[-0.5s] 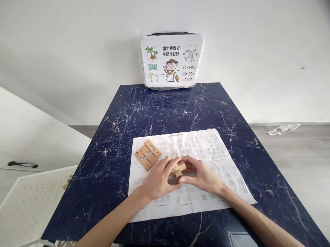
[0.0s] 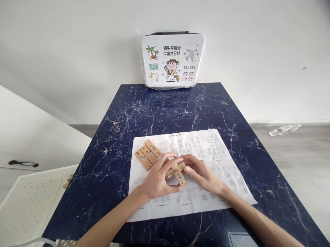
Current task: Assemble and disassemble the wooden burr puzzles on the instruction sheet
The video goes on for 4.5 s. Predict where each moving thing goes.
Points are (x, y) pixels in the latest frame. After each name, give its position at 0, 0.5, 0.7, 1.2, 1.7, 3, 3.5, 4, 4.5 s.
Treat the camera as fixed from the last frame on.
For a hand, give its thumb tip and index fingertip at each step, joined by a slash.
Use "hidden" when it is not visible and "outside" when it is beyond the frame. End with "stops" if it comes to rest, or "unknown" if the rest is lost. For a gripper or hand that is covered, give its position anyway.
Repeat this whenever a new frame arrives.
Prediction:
pale wooden burr puzzle: (177, 172) (178, 178) (177, 179) (181, 169) (217, 140) (218, 133) stops
flat slotted wooden piece marked 2: (153, 148) (153, 148) (153, 148) (153, 148) (153, 148) (156, 151) (156, 149) (156, 150) (167, 158)
flat wooden piece with side notch: (148, 154) (148, 154) (148, 154) (148, 154) (148, 154) hidden hidden (153, 157) (162, 164)
left hand: (184, 184)/(184, 160) (186, 196)/(188, 164) (186, 195)/(187, 164) (184, 185)/(181, 155) (180, 172)/(177, 152) (164, 153)/(156, 140) (165, 153)/(152, 138) (165, 153)/(154, 141) (175, 168)/(169, 147)
right hand: (184, 168)/(177, 161) (183, 175)/(186, 179) (182, 173)/(195, 183) (187, 161)/(191, 180) (207, 141)/(204, 146) (182, 163)/(183, 171) stops

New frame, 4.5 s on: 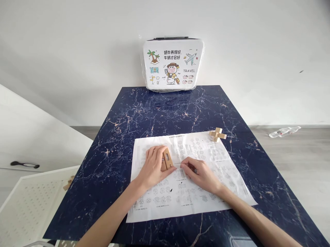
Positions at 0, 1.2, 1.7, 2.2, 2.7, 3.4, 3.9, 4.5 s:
flat slotted wooden piece marked 3: hidden (157, 165) (143, 144) (147, 153) (148, 146) (165, 158) (168, 157) (169, 159)
flat slotted wooden piece marked 2: (168, 158) (173, 164) (173, 164) (173, 166) (182, 155) (180, 154) (180, 150) (178, 155)
left hand: (176, 168)/(170, 148) (159, 180)/(160, 150) (135, 142)/(146, 137) (148, 147)/(153, 146) (151, 149)/(154, 152) (160, 159)/(166, 163) (164, 160)/(172, 158) (165, 162)/(171, 156)
right hand: (182, 165)/(182, 171) (177, 176)/(174, 169) (177, 176)/(174, 169) (176, 179)/(175, 171) (187, 164)/(184, 160) (188, 158)/(189, 166) (188, 157)/(185, 158) (185, 167)/(182, 162)

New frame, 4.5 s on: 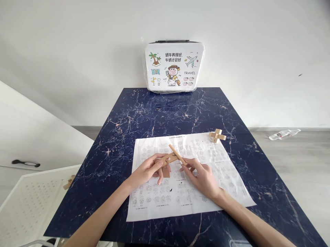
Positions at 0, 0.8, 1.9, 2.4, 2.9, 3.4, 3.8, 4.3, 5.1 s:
flat slotted wooden piece marked 3: (170, 158) (171, 159) (173, 160) (173, 160) (173, 160) (172, 158) (162, 149) (162, 149) (166, 150)
flat slotted wooden piece marked 2: (178, 155) (176, 156) (169, 164) (169, 165) (169, 165) (168, 163) (160, 153) (160, 152) (164, 156)
flat wooden piece with side notch: (166, 170) (166, 170) (166, 170) (166, 170) (166, 170) (166, 170) (169, 167) (174, 173) (182, 166)
left hand: (165, 162)/(171, 156) (167, 164)/(171, 167) (167, 166)/(163, 167) (167, 165)/(161, 168) (167, 165)/(168, 164) (166, 163)/(163, 165) (158, 155)/(154, 159) (159, 155)/(155, 159) (166, 162)/(164, 160)
right hand: (185, 167)/(182, 162) (184, 168)/(180, 164) (179, 174)/(172, 174) (179, 176)/(171, 174) (178, 176)/(173, 174) (177, 176)/(172, 171) (173, 181)/(168, 169) (173, 184)/(172, 173) (183, 182)/(178, 153)

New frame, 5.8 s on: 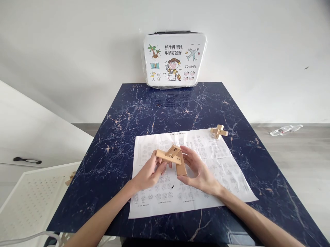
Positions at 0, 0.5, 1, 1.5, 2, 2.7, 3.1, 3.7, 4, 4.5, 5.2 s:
flat slotted wooden piece marked 3: (172, 152) (174, 157) (177, 160) (176, 161) (178, 159) (179, 160) (180, 162) (190, 151) (202, 134) (201, 123) (201, 123)
flat slotted wooden piece marked 2: (169, 156) (168, 161) (168, 162) (168, 162) (171, 159) (171, 161) (172, 162) (187, 145) (199, 134) (201, 122) (201, 122)
flat wooden piece with side notch: (181, 166) (180, 169) (179, 171) (176, 173) (178, 170) (178, 170) (179, 171) (192, 155) (202, 138) (202, 125) (202, 125)
left hand: (166, 163)/(163, 164) (166, 166)/(163, 168) (168, 169)/(163, 172) (169, 171)/(166, 173) (172, 166)/(173, 166) (171, 168)/(170, 156) (172, 171)/(172, 152) (172, 168)/(170, 152) (172, 167)/(170, 151) (173, 167)/(173, 156) (172, 167)/(176, 164)
right hand: (178, 178)/(181, 148) (180, 181)/(180, 147) (179, 183)/(179, 148) (176, 184)/(178, 149) (178, 180)/(179, 149) (178, 180)/(178, 149) (178, 181)/(179, 150) (193, 155)/(187, 143) (212, 137)/(199, 135) (192, 150)/(187, 151) (190, 151)/(186, 153)

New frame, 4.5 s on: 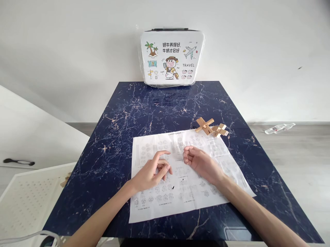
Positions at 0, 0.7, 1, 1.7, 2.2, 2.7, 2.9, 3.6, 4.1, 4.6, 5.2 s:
pale wooden burr puzzle: (220, 130) (220, 130) (220, 130) (220, 130) (220, 130) (220, 130) (220, 130) (220, 130) (220, 129) (219, 129) (204, 138)
left hand: (171, 167)/(172, 156) (170, 167)/(174, 163) (170, 167)/(174, 165) (170, 167)/(174, 168) stops
right hand: (190, 150)/(185, 150) (188, 150)/(185, 152) (188, 150)/(185, 152) (188, 150)/(184, 152) (188, 150)/(184, 153) (188, 150)/(184, 153) (188, 150)/(184, 152) (217, 135)/(216, 146) (226, 131)/(228, 135) (223, 133)/(225, 133) (197, 147)/(202, 160)

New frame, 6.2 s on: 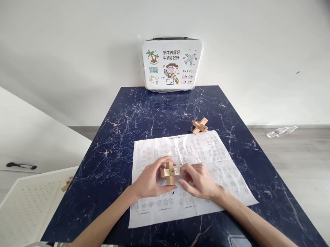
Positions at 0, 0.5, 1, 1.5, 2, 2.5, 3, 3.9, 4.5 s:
pale wooden burr puzzle: (170, 173) (171, 175) (170, 177) (172, 178) (173, 176) (173, 176) (172, 174) (177, 168) (181, 161)
pale notched wooden bar: hidden hidden hidden hidden hidden hidden hidden (168, 172) (157, 155)
left hand: (177, 189)/(174, 159) (177, 192)/(176, 168) (176, 195)/(177, 171) (178, 187)/(180, 169) (180, 192)/(179, 166) (179, 191)/(179, 166) (179, 193)/(176, 168) (176, 184)/(171, 161) (163, 160)/(157, 146)
right hand: (177, 182)/(181, 179) (179, 180)/(173, 173) (178, 181)/(175, 175) (177, 176)/(190, 184) (178, 172)/(193, 182) (178, 172)/(186, 179) (179, 172)/(187, 180) (183, 161)/(189, 178) (189, 155)/(193, 176)

